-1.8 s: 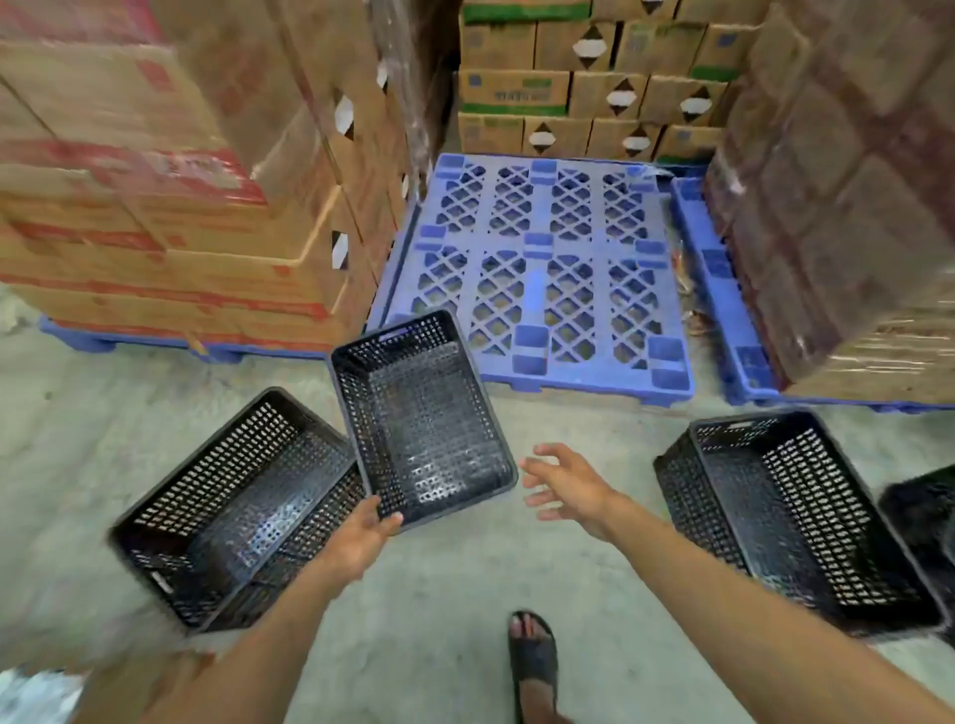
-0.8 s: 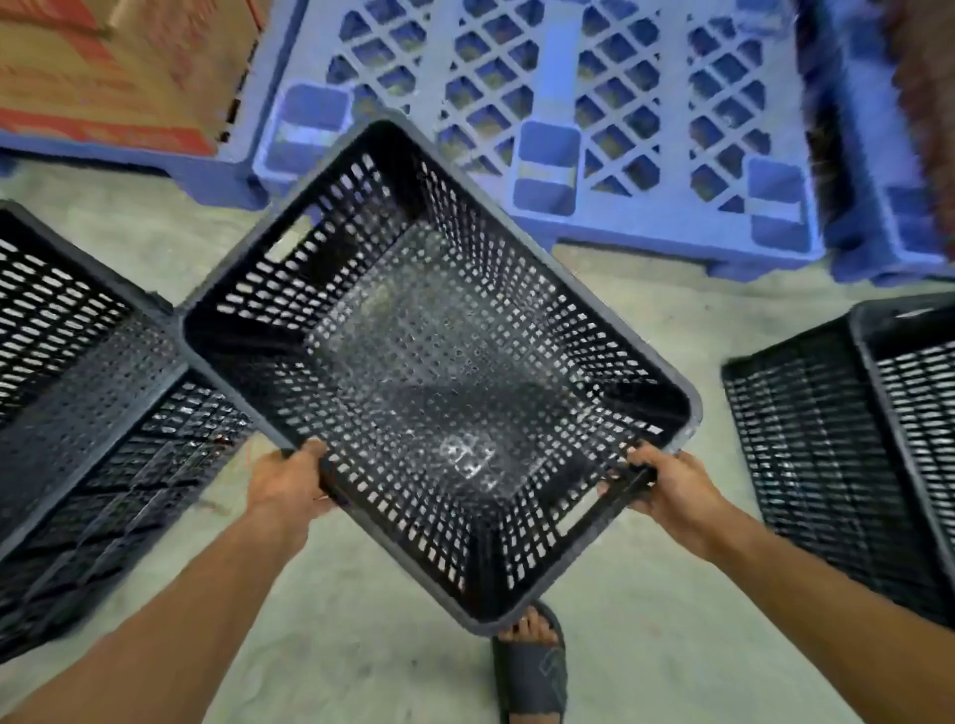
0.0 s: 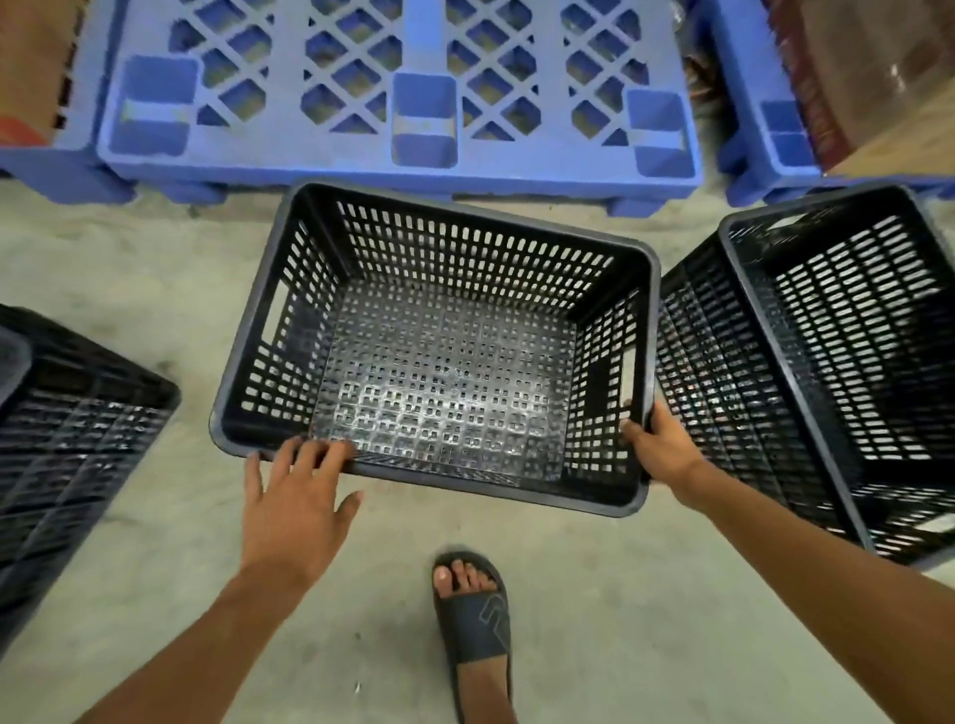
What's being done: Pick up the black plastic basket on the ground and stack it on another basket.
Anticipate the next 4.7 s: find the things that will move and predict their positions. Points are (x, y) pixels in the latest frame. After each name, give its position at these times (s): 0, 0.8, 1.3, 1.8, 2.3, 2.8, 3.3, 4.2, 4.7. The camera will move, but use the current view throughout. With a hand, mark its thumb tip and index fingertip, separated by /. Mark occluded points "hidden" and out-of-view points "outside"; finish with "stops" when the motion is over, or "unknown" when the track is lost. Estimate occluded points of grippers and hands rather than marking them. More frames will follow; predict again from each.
black plastic basket: (443, 355) (454, 367) (447, 392) stops
black plastic basket: (67, 448) (67, 448) (67, 448) (75, 417) (66, 341) (303, 258) (461, 324) (422, 328) (422, 319)
left hand: (356, 492)/(341, 452) (247, 499)/(240, 483) outside outside outside outside outside outside outside
right hand: (624, 422)/(622, 403) (502, 397)/(519, 338) (4, 495)/(61, 401) (20, 385)/(59, 354) outside (357, 300)/(357, 273) (810, 454)/(848, 458) (795, 453)/(821, 433) (815, 432)/(838, 392)

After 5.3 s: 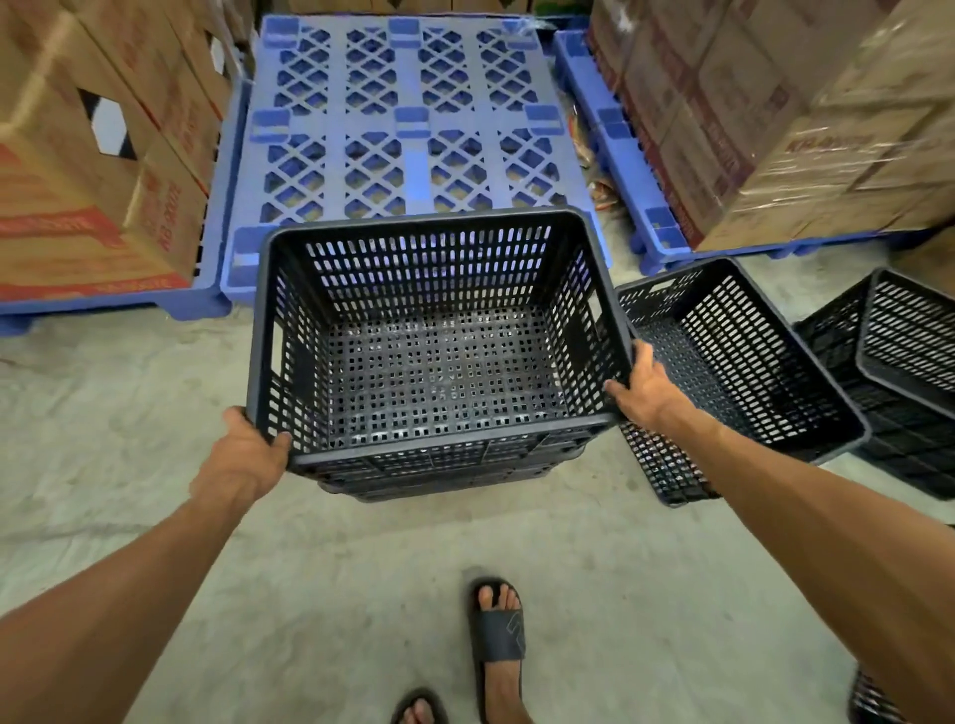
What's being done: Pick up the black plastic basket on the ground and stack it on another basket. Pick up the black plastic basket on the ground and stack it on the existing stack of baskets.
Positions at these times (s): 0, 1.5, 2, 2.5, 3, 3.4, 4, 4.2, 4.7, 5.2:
black plastic basket: (440, 355) (392, 384) stops
black plastic basket: (731, 373) (698, 380) (795, 376) outside outside (602, 264) (517, 236) (511, 212) (477, 137) (475, 121)
left hand: (288, 432)/(251, 428) (701, 433)/(685, 417) (798, 424)/(765, 402) outside/(948, 264) (869, 171)/(855, 192) (346, 397)/(356, 407) (427, 384)/(404, 348) (451, 432)/(425, 392) (459, 335)/(413, 340) (445, 356)/(388, 338)
right hand: (610, 386)/(637, 348) (778, 458)/(784, 458) (925, 479)/(926, 463) outside outside outside (802, 410)/(711, 302) (799, 405)/(711, 389) (739, 281)/(693, 293) (725, 286)/(679, 299)

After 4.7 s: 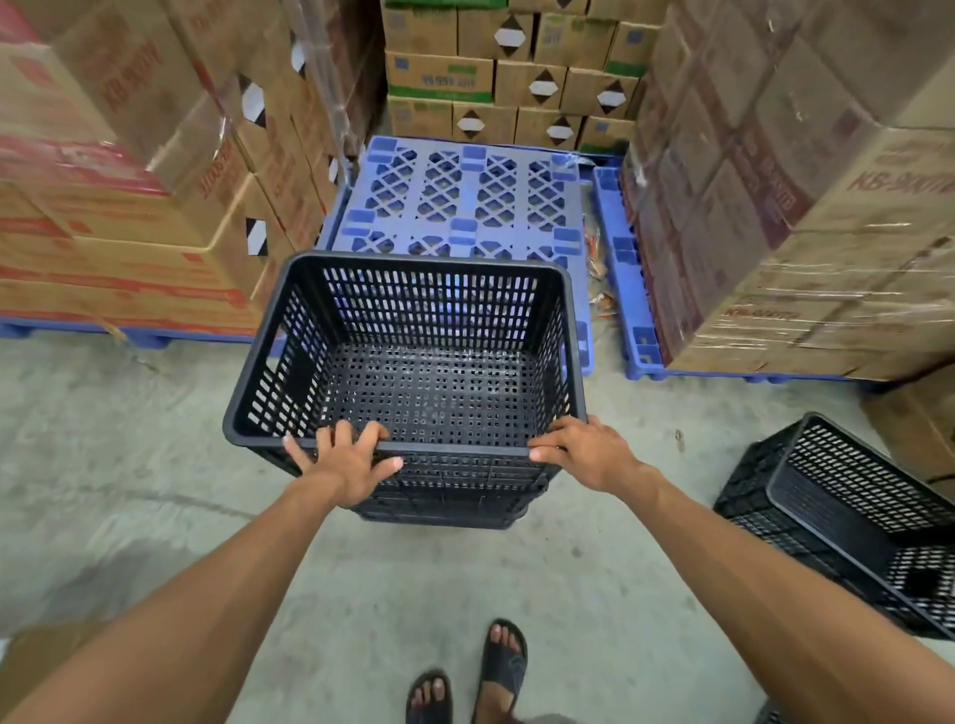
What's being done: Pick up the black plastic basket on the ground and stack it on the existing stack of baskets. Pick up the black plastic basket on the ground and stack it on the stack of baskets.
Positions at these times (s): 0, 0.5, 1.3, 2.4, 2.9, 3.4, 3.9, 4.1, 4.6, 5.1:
black plastic basket: (418, 373) (416, 369) (404, 479) stops
black plastic basket: outside outside outside outside outside outside outside outside (631, 350) (433, 341)
left hand: (399, 450)/(383, 444) (396, 455)/(375, 438) (781, 677)/(769, 647) outside outside outside outside outside (668, 469)/(618, 469) (469, 382)/(435, 459)
right hand: (530, 448)/(527, 444) (528, 448)/(523, 444) outside outside outside outside unknown

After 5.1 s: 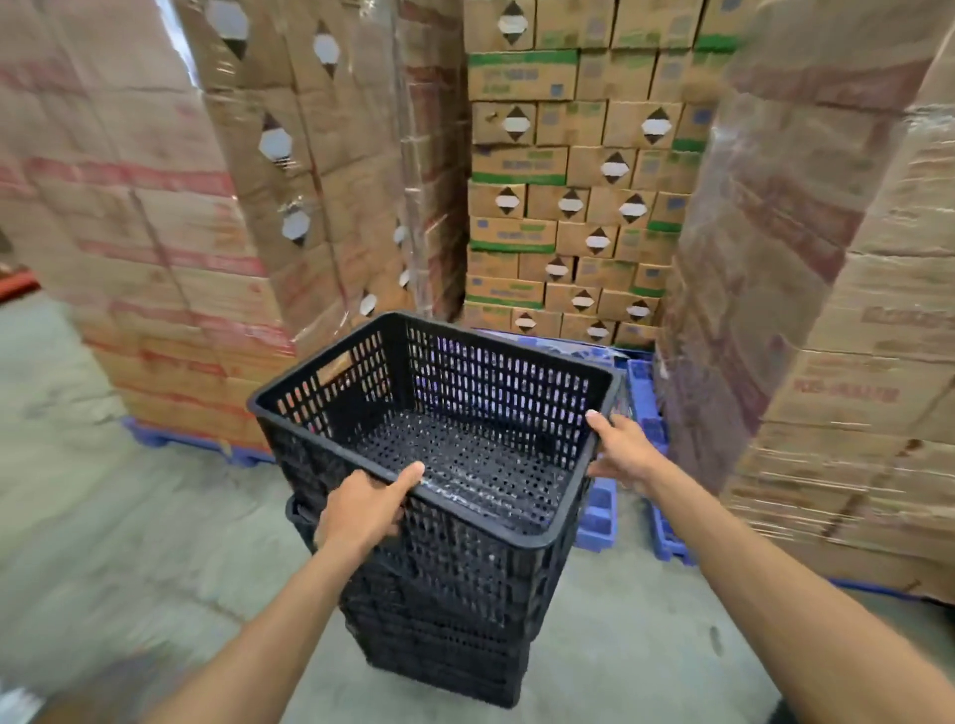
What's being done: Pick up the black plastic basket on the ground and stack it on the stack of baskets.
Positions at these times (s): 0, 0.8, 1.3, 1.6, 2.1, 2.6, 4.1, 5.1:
black plastic basket: (440, 463) (399, 408) (398, 400) (389, 400) (393, 400) (380, 391) hidden hidden
left hand: (423, 455)/(403, 507) (414, 464)/(412, 438) (420, 467)/(417, 440) (434, 471)/(404, 453) (332, 379)/(322, 346) (327, 369)/(309, 332) (877, 712)/(856, 692) (862, 552)/(853, 546)
right hand: (585, 414)/(590, 423) (552, 407)/(563, 382) (553, 395)/(569, 391) (555, 402)/(573, 386) (518, 388)/(549, 369) (520, 373)/(564, 356) outside outside

